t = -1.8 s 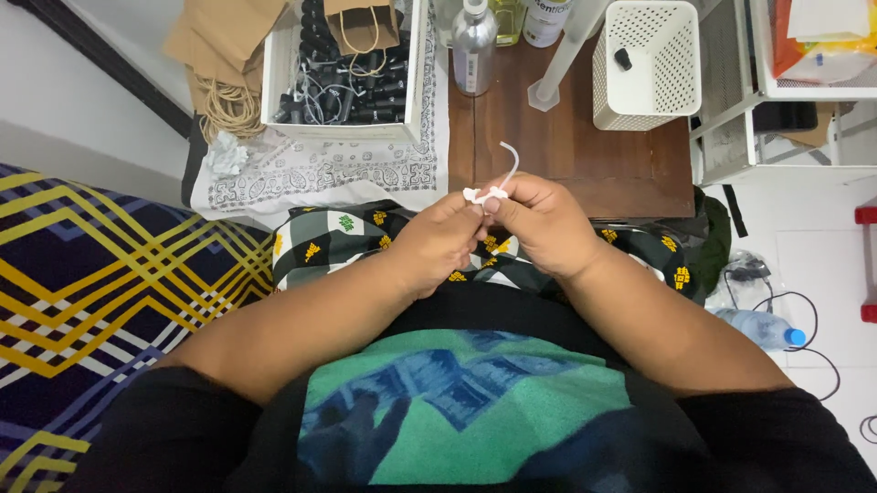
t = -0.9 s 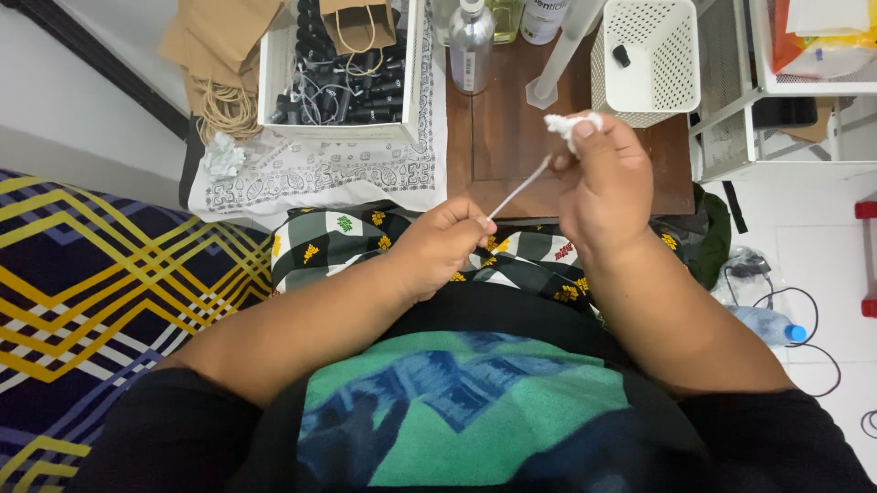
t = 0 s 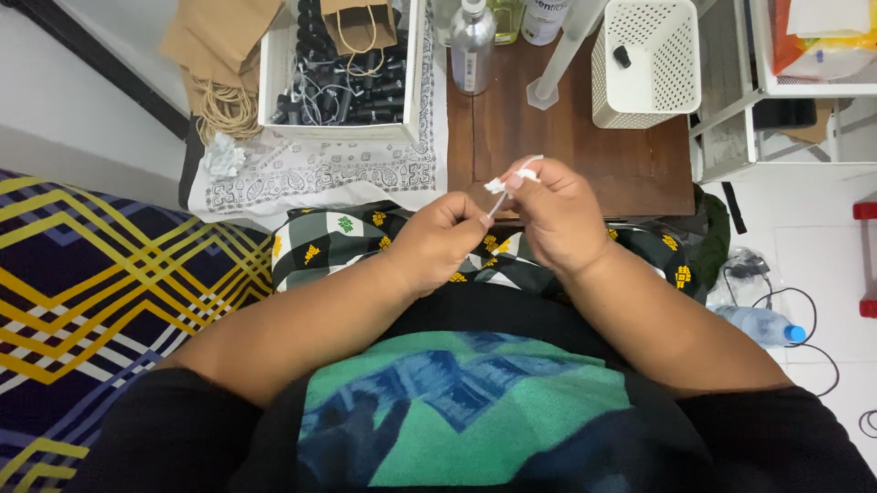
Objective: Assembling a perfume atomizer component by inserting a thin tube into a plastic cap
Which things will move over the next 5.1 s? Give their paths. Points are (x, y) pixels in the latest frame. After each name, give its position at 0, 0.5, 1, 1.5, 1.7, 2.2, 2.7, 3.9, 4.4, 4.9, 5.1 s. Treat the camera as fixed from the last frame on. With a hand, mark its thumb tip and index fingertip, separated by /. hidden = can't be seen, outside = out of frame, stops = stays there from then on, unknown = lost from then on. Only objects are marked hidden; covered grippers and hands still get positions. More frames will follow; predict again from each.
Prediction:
black sprayer cap with thin clear tube: (500, 201) (513, 214) (496, 164) (502, 188) (482, 165) (475, 192) (478, 159) (486, 166) (497, 181) (486, 172) (490, 161)
small crumpled white tissue: (508, 181) (566, 140) (480, 184) (549, 133) (575, 113) (491, 183) (536, 135) (476, 187) (524, 148) (553, 123) (479, 180)
left hand: (483, 219)/(487, 228) (483, 233)/(488, 238) (474, 204)/(481, 210) (478, 215)/(480, 223) (469, 198)/(473, 208) (478, 204)/(471, 214) (464, 191)/(463, 200) (465, 207)/(463, 211) (472, 210)/(474, 218) (466, 206)/(468, 209) (467, 204)/(468, 207)
right hand: (503, 175)/(506, 177) (569, 135)/(570, 134) (476, 191)/(472, 182) (548, 132)/(550, 123) (577, 118)/(576, 116) (478, 189)/(484, 189) (535, 142)/(550, 102) (467, 203)/(462, 186) (520, 147)/(519, 154) (559, 122)/(551, 114) (480, 187)/(474, 167)

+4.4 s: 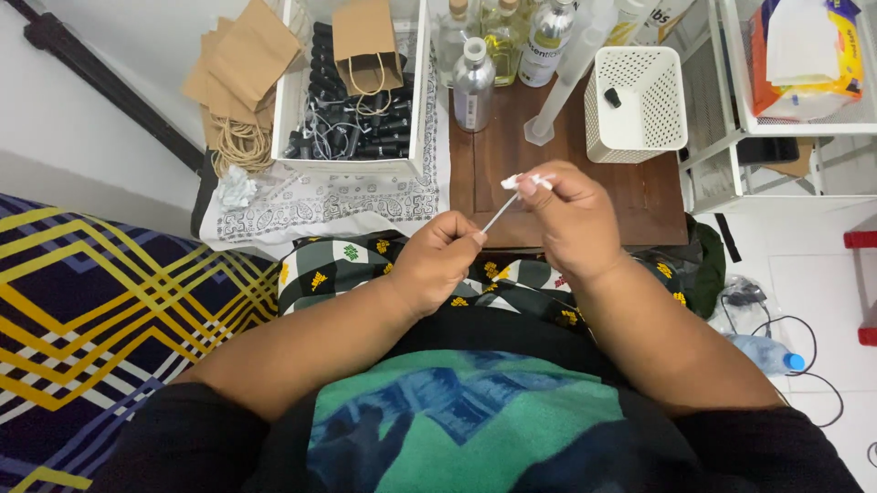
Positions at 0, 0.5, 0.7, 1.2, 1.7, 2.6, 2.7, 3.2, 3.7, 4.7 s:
black sprayer cap with thin clear tube: (499, 212) (488, 204) (491, 194) (491, 222) (502, 215) (498, 220) (503, 218) (481, 210) (491, 226) (490, 213)
small crumpled white tissue: (523, 182) (550, 159) (482, 211) (504, 202) (548, 171) (517, 192) (531, 181) (504, 195) (504, 210) (520, 186)
right hand: (520, 182)/(519, 187) (555, 159)/(548, 152) (482, 218)/(477, 199) (503, 199)/(506, 213) (549, 165)/(543, 168) (518, 188)/(520, 198) (532, 178)/(531, 183) (509, 199)/(501, 190) (502, 206)/(509, 227) (533, 184)/(522, 180)

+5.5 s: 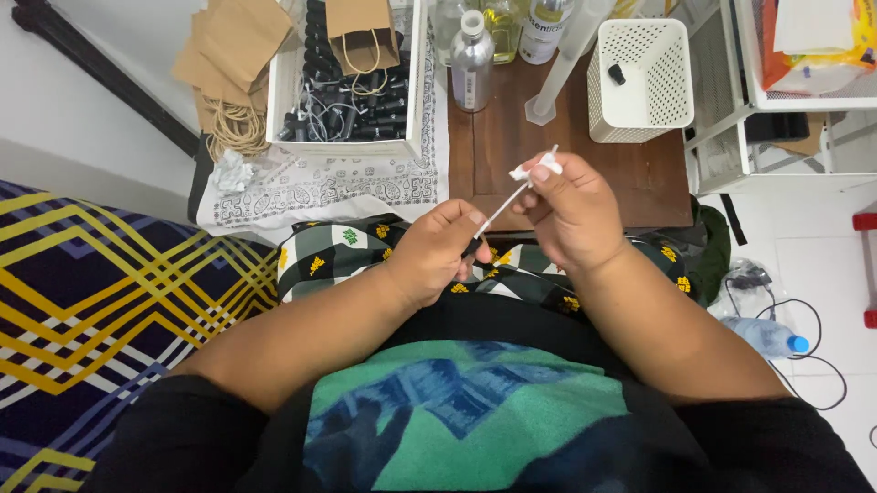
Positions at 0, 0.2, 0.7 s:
black sprayer cap with thin clear tube: (500, 210) (512, 210) (483, 182)
small crumpled white tissue: (536, 167) (558, 149) (486, 201)
left hand: (479, 216)/(486, 227) (491, 230)/(486, 238) (476, 205)/(476, 214)
right hand: (534, 168)/(529, 164) (559, 149)/(554, 146) (482, 217)/(478, 197)

